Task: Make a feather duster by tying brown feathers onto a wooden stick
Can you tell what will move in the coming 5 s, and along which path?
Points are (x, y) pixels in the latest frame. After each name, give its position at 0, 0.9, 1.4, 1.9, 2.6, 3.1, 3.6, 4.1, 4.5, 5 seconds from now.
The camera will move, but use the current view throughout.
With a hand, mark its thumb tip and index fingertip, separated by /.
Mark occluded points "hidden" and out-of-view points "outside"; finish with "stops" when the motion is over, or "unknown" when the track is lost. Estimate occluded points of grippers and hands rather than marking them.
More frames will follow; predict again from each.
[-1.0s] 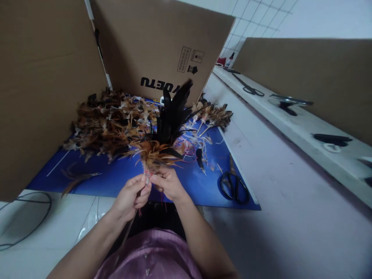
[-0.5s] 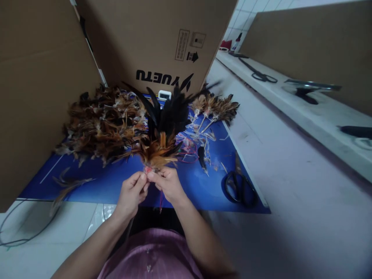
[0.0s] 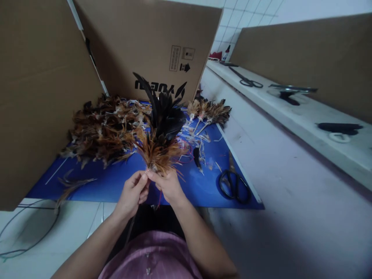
feather duster on wooden stick: (156, 157) (153, 152) (151, 152) (148, 155) (153, 153) (155, 153) (156, 153) (157, 153) (155, 151) (161, 152)

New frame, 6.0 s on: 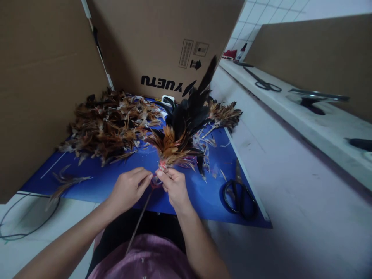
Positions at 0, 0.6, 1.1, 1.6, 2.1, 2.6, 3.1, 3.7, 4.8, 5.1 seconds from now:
feather duster on wooden stick: (168, 153) (168, 151) (168, 153) (165, 149) (162, 144) stops
left hand: (152, 178)/(154, 181) (159, 179)/(156, 177) (155, 178)/(153, 184) (159, 176)/(155, 178) (151, 163)/(151, 167) (151, 158)/(151, 165) (158, 153)/(158, 159) (161, 154)/(159, 160) (162, 158)/(160, 158) (161, 157)/(159, 156)
right hand: (158, 171)/(157, 174) (159, 168)/(158, 172) (158, 171)/(160, 175) (157, 164)/(158, 171) (153, 162)/(158, 167) (155, 161)/(160, 165) (155, 159)/(160, 164) (161, 162)/(161, 166) stops

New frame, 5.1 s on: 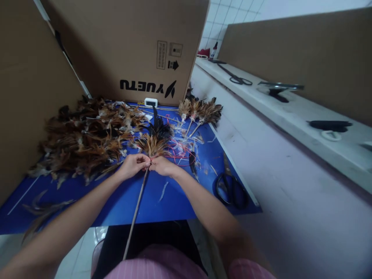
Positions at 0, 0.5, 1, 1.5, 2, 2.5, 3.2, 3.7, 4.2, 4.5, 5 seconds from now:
feather duster on wooden stick: (152, 150) (152, 148) (153, 156) (154, 149) (157, 151) (156, 147) (158, 147) stops

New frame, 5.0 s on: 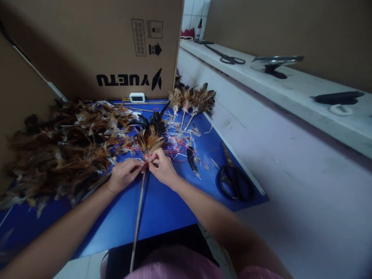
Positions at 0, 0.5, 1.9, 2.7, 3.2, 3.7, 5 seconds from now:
feather duster on wooden stick: (148, 147) (146, 148) (139, 149) (200, 99) (185, 95) (172, 97) (168, 99)
tangle of red and white string scraps: (179, 143) (179, 143) (179, 143) (179, 143) (179, 143) (179, 143) (163, 152)
left hand: (142, 167)/(143, 167) (140, 164)/(137, 164) (137, 164)/(135, 173) (160, 153)/(159, 151) (159, 162)/(163, 162) (160, 162)/(164, 164) (151, 160)/(155, 151)
right hand: (150, 164)/(152, 160) (154, 165)/(155, 160) (152, 168)/(149, 169) (191, 170)/(188, 168) (176, 119)/(180, 121) (160, 114)/(162, 114) (158, 160)/(153, 156)

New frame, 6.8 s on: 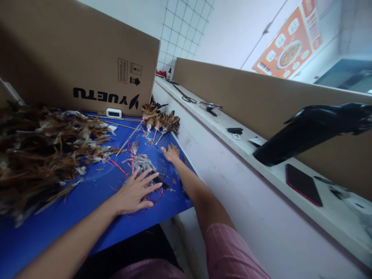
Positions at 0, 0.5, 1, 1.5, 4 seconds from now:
large black-handled scissors: (184, 188) (184, 188) (184, 188) (188, 180) (174, 174)
tangle of red and white string scraps: (142, 170) (135, 161) (129, 163) (127, 165) (123, 169)
left hand: (152, 200)/(162, 184) (135, 174)/(137, 162) (120, 160)/(122, 155) (151, 182)/(155, 168) unknown
right hand: (162, 147)/(169, 145) (137, 144)/(143, 141) unknown

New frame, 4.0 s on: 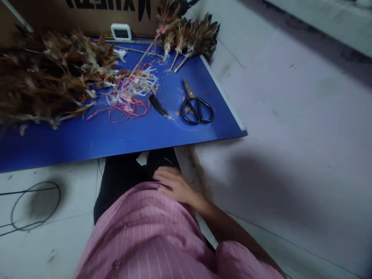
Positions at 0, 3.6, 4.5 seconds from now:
single black feather: (159, 106) (144, 95) hidden
right hand: (167, 180)/(162, 175) (162, 111)/(163, 113) (119, 79)/(121, 81)

